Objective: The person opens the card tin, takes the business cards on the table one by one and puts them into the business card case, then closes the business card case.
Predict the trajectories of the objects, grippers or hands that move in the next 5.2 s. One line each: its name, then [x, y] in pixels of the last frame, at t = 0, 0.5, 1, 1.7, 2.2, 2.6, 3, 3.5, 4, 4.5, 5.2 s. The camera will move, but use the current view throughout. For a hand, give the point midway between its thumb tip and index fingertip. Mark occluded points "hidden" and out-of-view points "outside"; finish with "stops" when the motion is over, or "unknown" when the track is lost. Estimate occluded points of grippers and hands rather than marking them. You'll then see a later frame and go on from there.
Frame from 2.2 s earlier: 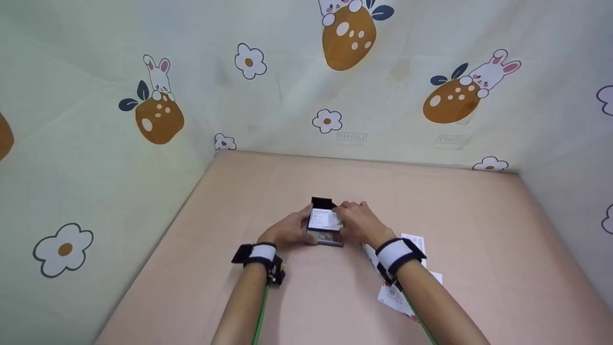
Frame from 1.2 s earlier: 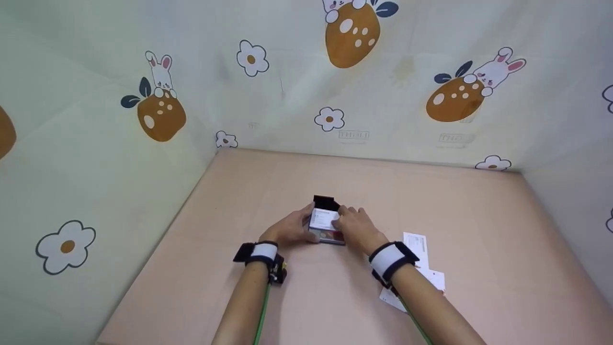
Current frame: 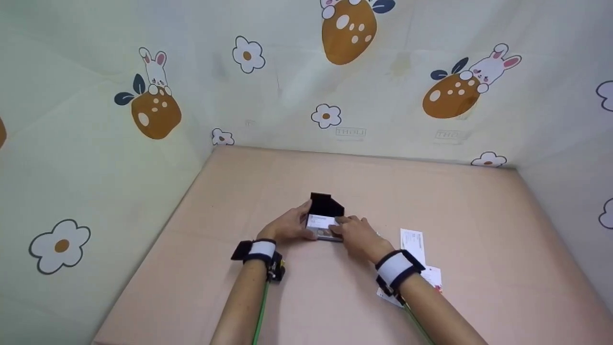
right hand: [334, 236] [334, 237] [333, 240] [354, 246] [368, 249] [374, 251] [377, 257] [378, 262] [381, 264] [379, 263] [375, 259]

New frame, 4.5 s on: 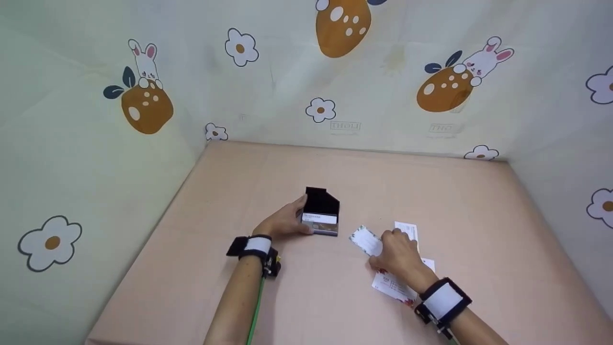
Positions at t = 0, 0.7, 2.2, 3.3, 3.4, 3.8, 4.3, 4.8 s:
business card with green patterned border: [367, 241] [364, 240] [357, 218] [335, 206] [331, 206] [322, 209] stops
right hand: [373, 256] [370, 252] [365, 227] [342, 214] [338, 214] [329, 215] stops

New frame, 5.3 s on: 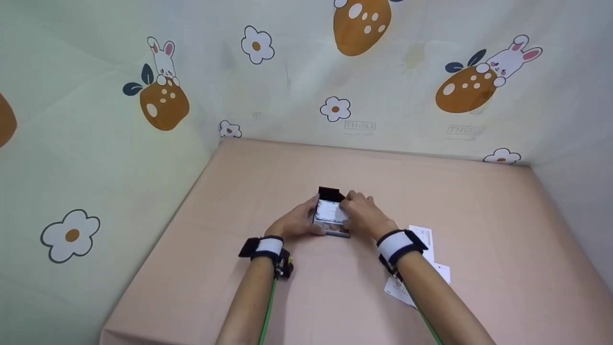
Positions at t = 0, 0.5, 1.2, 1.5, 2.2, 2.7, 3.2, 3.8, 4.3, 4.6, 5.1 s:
right hand: [338, 219] [337, 218] [340, 227] [339, 229] [338, 230] [344, 237] [367, 259] [389, 280] [405, 292] [408, 294] [409, 297]

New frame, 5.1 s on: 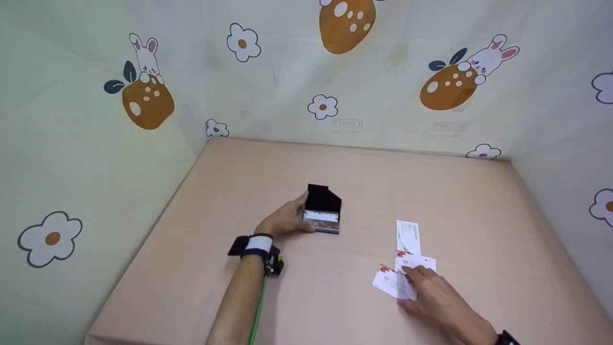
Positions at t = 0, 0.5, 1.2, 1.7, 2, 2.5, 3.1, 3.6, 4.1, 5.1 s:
business card with red flowers: [395, 284] [393, 284] [392, 282] [384, 272] [378, 263] [367, 253] [353, 242] [342, 229] [337, 220] [325, 209]
right hand: [397, 290] [397, 289] [395, 285] [390, 276] [384, 267] [372, 257] [358, 243] [346, 231] [341, 222] [329, 209]

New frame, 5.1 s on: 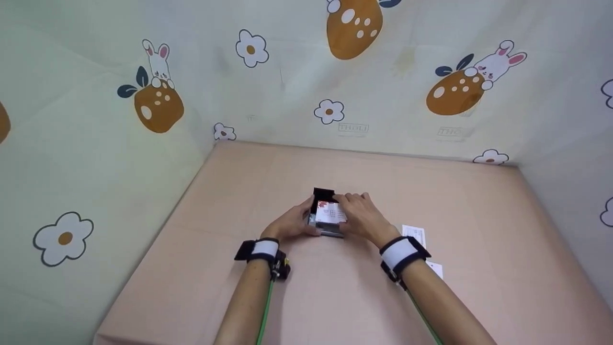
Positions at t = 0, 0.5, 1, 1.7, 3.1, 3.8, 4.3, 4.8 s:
right hand: [334, 213] [330, 213] [328, 216] [329, 217] [324, 227] [325, 231] [325, 235] [334, 246]

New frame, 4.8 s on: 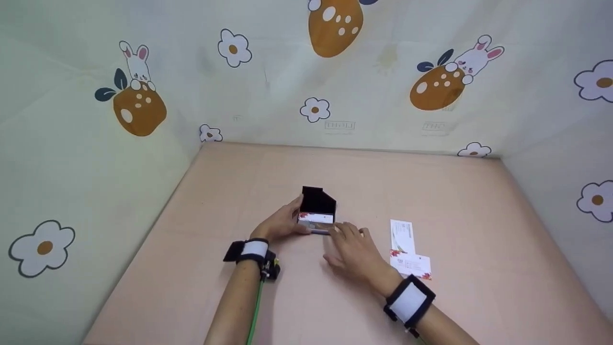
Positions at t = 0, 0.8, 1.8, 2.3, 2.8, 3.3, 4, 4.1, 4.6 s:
business card with red flowers: [411, 266] [411, 266] [411, 266] [411, 266] [411, 266] [411, 266] [404, 266] [403, 266] [398, 269]
right hand: [324, 243] [347, 253] [372, 265] [384, 266] [394, 268] [406, 268] [414, 270] stops

